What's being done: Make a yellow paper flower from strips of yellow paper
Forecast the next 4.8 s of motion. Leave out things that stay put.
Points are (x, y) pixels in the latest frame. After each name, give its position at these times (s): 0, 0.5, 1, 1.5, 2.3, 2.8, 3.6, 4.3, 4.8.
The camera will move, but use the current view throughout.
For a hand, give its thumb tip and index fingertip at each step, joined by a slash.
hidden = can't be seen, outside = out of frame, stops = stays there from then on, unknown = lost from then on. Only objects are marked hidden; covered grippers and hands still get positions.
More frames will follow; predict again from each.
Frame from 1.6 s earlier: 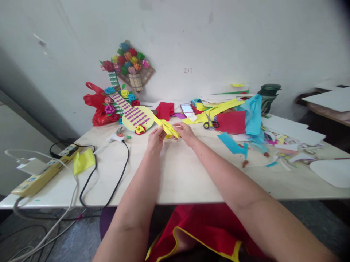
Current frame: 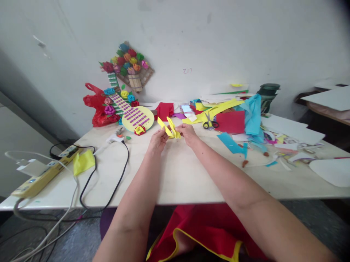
right hand: (175, 129)/(178, 129) (173, 130)/(174, 131) (172, 131)/(172, 132) (172, 132)/(174, 134) (173, 130)/(173, 131) (174, 129)/(176, 130) (175, 127)/(178, 125) (175, 129)/(176, 123) (175, 128)/(176, 121)

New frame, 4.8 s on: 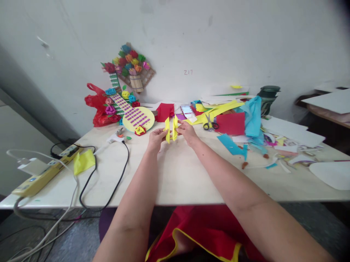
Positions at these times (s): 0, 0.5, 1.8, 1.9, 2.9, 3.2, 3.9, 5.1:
left hand: (169, 130)/(167, 129) (170, 131)/(169, 128) (170, 133)/(171, 133) (170, 133)/(171, 133) (174, 133)/(174, 134) (174, 132)/(175, 134) (171, 131)/(171, 132) (172, 132)/(171, 133)
right hand: (176, 129)/(176, 122) (176, 129)/(176, 123) (174, 132)/(173, 133) (174, 132)/(173, 133) (176, 131)/(175, 130) (176, 131)/(176, 129) (179, 129)/(178, 130) (176, 130)/(174, 129)

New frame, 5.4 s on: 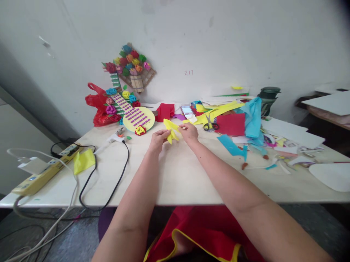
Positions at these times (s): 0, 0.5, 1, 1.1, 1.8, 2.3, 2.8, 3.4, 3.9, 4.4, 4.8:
folded yellow paper strip: (172, 126) (171, 128) (171, 129) (171, 129) (170, 131) (171, 131) (171, 130) (172, 133) stops
right hand: (179, 129)/(179, 128) (176, 131)/(175, 130) (173, 130)/(171, 128) (173, 130)/(171, 128) (171, 133)/(170, 128) (173, 130)/(170, 130) (172, 132)/(172, 127) (171, 133)/(171, 129) (172, 130)/(173, 134) (171, 132)/(174, 136) (172, 132)/(174, 137)

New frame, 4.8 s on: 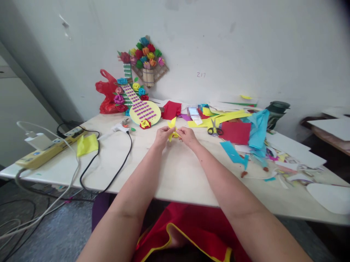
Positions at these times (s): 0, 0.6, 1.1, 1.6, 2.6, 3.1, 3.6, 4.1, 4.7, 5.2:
folded yellow paper strip: (172, 129) (171, 126) (171, 126) (172, 124) (177, 130) stops
folded yellow paper strip: (177, 133) (176, 130) (176, 131) (180, 126) (178, 131) stops
left hand: (177, 128)/(172, 133) (173, 124)/(172, 130) (172, 124)/(173, 129) (175, 128)/(171, 121) (176, 132)/(176, 130) (177, 132)/(177, 130) stops
right hand: (177, 130)/(178, 135) (177, 130)/(178, 135) (176, 129)/(177, 134) (180, 126)/(180, 129) (178, 131)/(178, 130) (178, 130)/(177, 130) (178, 130)/(180, 128) (177, 130)/(179, 128) (179, 126)/(177, 128) (178, 128)/(178, 131)

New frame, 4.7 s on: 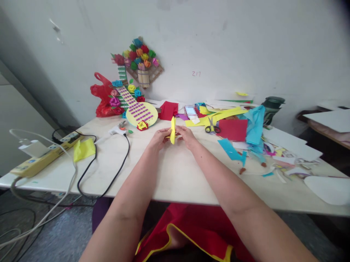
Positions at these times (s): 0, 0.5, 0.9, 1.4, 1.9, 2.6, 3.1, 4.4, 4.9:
folded yellow paper strip: (173, 131) (175, 133) (176, 133) (176, 133) (176, 134) (175, 135) (174, 135) (154, 127) (154, 127)
folded yellow paper strip: (173, 131) (175, 133) (176, 133) (176, 133) (176, 134) (175, 135) (174, 135) (154, 127) (154, 127)
left hand: (173, 131)/(175, 129) (175, 132)/(176, 131) (177, 133)/(178, 132) (176, 134)/(177, 132) (179, 132)/(176, 132) (178, 132)/(175, 136) (176, 132)/(174, 135) (154, 125)/(154, 128) (154, 125)/(152, 128)
right hand: (175, 126)/(174, 128) (175, 128)/(175, 131) (176, 129)/(176, 131) (176, 127)/(179, 132) (178, 128)/(181, 133) (176, 127)/(180, 133) (178, 124)/(180, 132) (173, 137)/(170, 134) (174, 138)/(171, 140)

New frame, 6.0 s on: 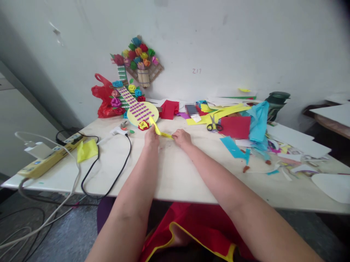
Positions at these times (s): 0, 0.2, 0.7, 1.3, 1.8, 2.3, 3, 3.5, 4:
folded yellow paper strip: (155, 126) (157, 125) (155, 126) (158, 125) (164, 125) (163, 125) (164, 124) (165, 125) (168, 125)
folded yellow paper strip: (155, 126) (157, 125) (155, 126) (158, 125) (164, 125) (163, 125) (164, 124) (165, 125) (168, 125)
folded yellow paper strip: (166, 135) (169, 135) (169, 135) (170, 128) (170, 129) (169, 128) (169, 128) (169, 130) (173, 133)
left hand: (154, 125)/(155, 125) (155, 125)/(157, 125) (155, 125)/(156, 125) (157, 123)/(160, 124) (163, 124)/(165, 122) (162, 124)/(163, 121) (163, 123)/(165, 122) (164, 124)/(166, 124) (169, 125)/(169, 126)
right hand: (173, 136)/(172, 138) (175, 135)/(173, 136) (175, 136)/(173, 137) (176, 132)/(174, 132) (175, 132)/(173, 131) (175, 132)/(171, 130) (175, 132)/(170, 129) (174, 132)/(170, 128) (172, 130)/(174, 135)

